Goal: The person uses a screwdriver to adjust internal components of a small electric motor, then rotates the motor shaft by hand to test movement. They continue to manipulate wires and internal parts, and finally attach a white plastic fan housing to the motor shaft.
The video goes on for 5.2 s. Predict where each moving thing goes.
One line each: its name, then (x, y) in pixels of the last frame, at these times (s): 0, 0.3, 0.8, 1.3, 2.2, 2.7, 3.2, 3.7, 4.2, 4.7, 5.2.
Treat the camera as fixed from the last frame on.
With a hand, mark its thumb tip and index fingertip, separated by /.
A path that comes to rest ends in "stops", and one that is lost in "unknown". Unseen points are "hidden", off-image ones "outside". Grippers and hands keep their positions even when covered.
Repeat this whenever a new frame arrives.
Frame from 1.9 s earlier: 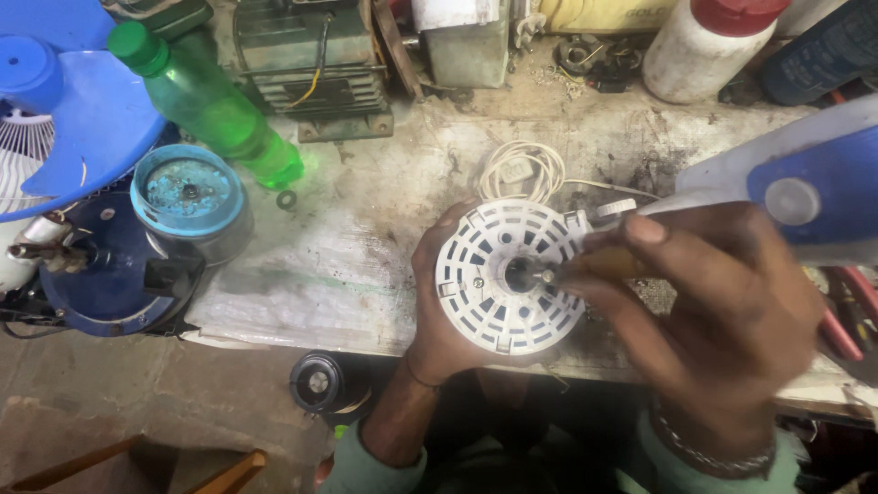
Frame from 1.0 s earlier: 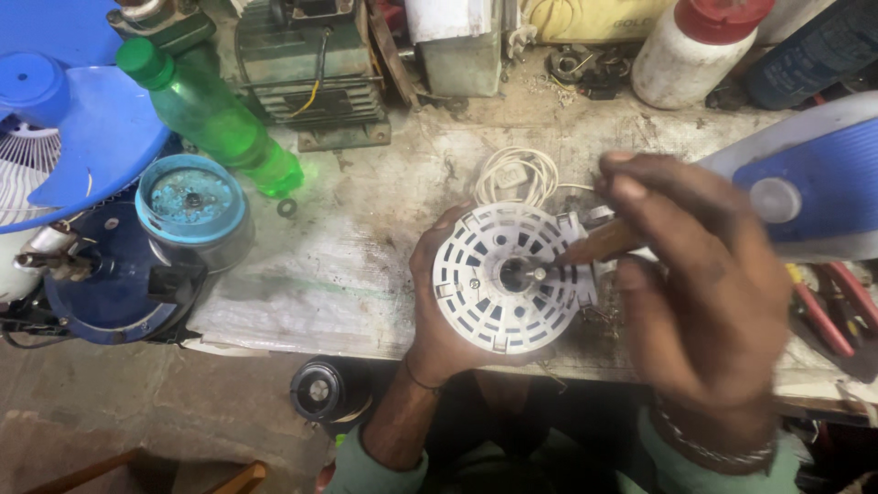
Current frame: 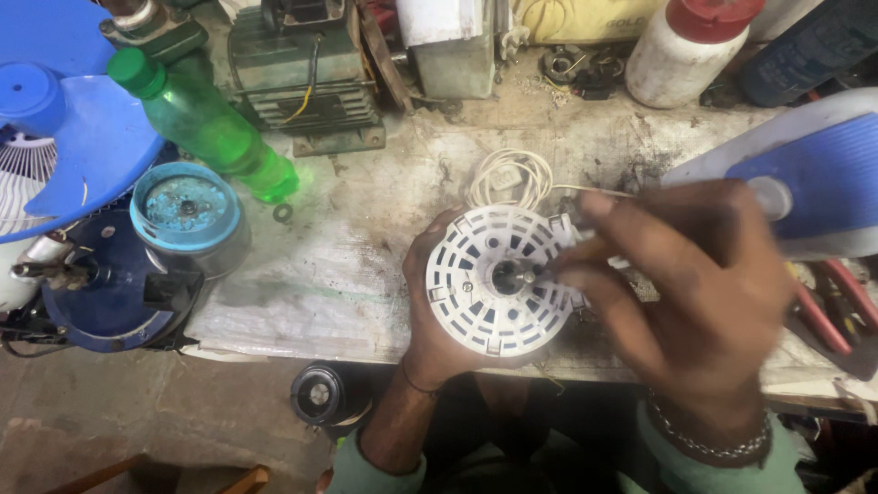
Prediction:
amber-handled screwdriver: (587, 252) (588, 250) (576, 265) (583, 251) (602, 233) (516, 237) (517, 242) (501, 263) (490, 281) (487, 282) (503, 276)
left hand: (538, 351)/(439, 231) (540, 358)/(438, 233) (542, 356)/(441, 236) (538, 360)/(439, 234) (538, 377)/(442, 233) (541, 357)/(442, 229) (541, 355)/(446, 229) (541, 355)/(446, 232) (538, 357)/(446, 228) (538, 358)/(445, 228) (538, 351)/(446, 228)
right hand: (572, 265)/(591, 210) (568, 266)/(599, 198) (588, 260)/(589, 211) (556, 262)/(582, 201) (595, 245)/(659, 176) (507, 261)/(548, 165) (493, 257)/(519, 179) (494, 272)/(492, 222) (470, 282)/(469, 235) (487, 286)/(490, 244) (512, 288)/(532, 245)

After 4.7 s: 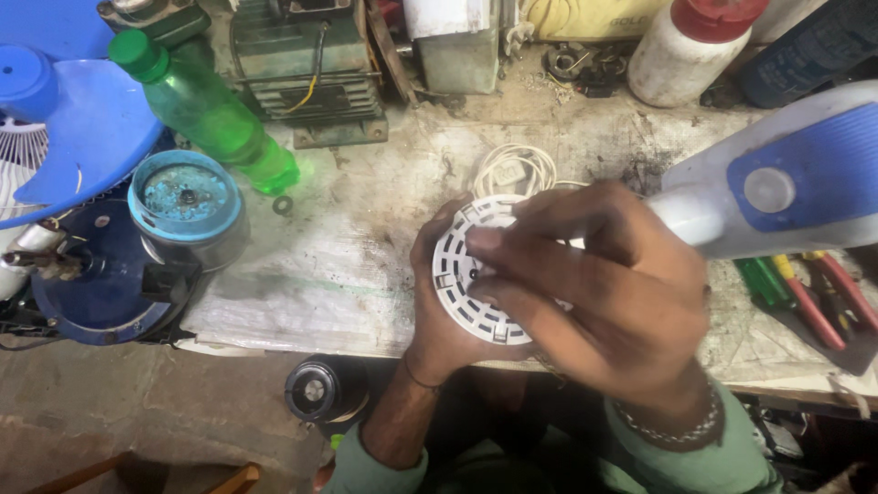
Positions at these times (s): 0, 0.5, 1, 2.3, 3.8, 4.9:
amber-handled screwdriver: (491, 272) (506, 266) (509, 273) hidden hidden hidden
fan motor with white slotted cover: (508, 272) (509, 272) (509, 273) (516, 283) (514, 293) (514, 283)
left hand: (537, 351)/(446, 222) (537, 344)/(447, 221) (539, 355)/(448, 220) (500, 322)/(491, 267) (488, 311)/(461, 282) (474, 298)/(432, 271)
right hand: (491, 276)/(495, 233) (515, 278)/(536, 235) (506, 287)/(517, 232) (532, 377)/(564, 231) (551, 374)/(544, 280) (519, 355)/(543, 245)

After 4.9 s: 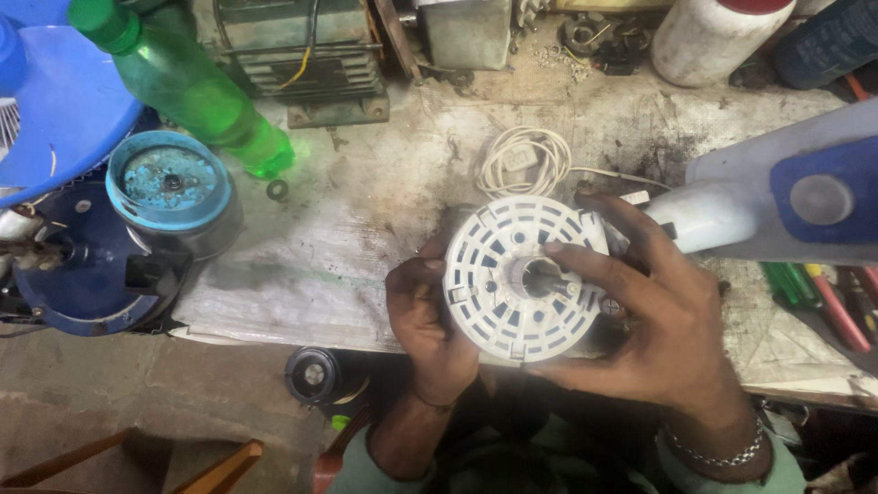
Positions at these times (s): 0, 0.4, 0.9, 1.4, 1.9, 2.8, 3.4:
left hand: (481, 293)/(438, 265) (485, 299)/(442, 269) (479, 296)/(448, 272) (486, 294)/(394, 255) (479, 292)/(422, 283) (481, 296)/(453, 270) (486, 296)/(466, 269)
right hand: (528, 355)/(558, 243) (530, 365)/(557, 240) (520, 347)/(546, 231) (525, 342)/(548, 238) (517, 352)/(549, 244) (517, 351)/(545, 243) (572, 360)/(585, 239)

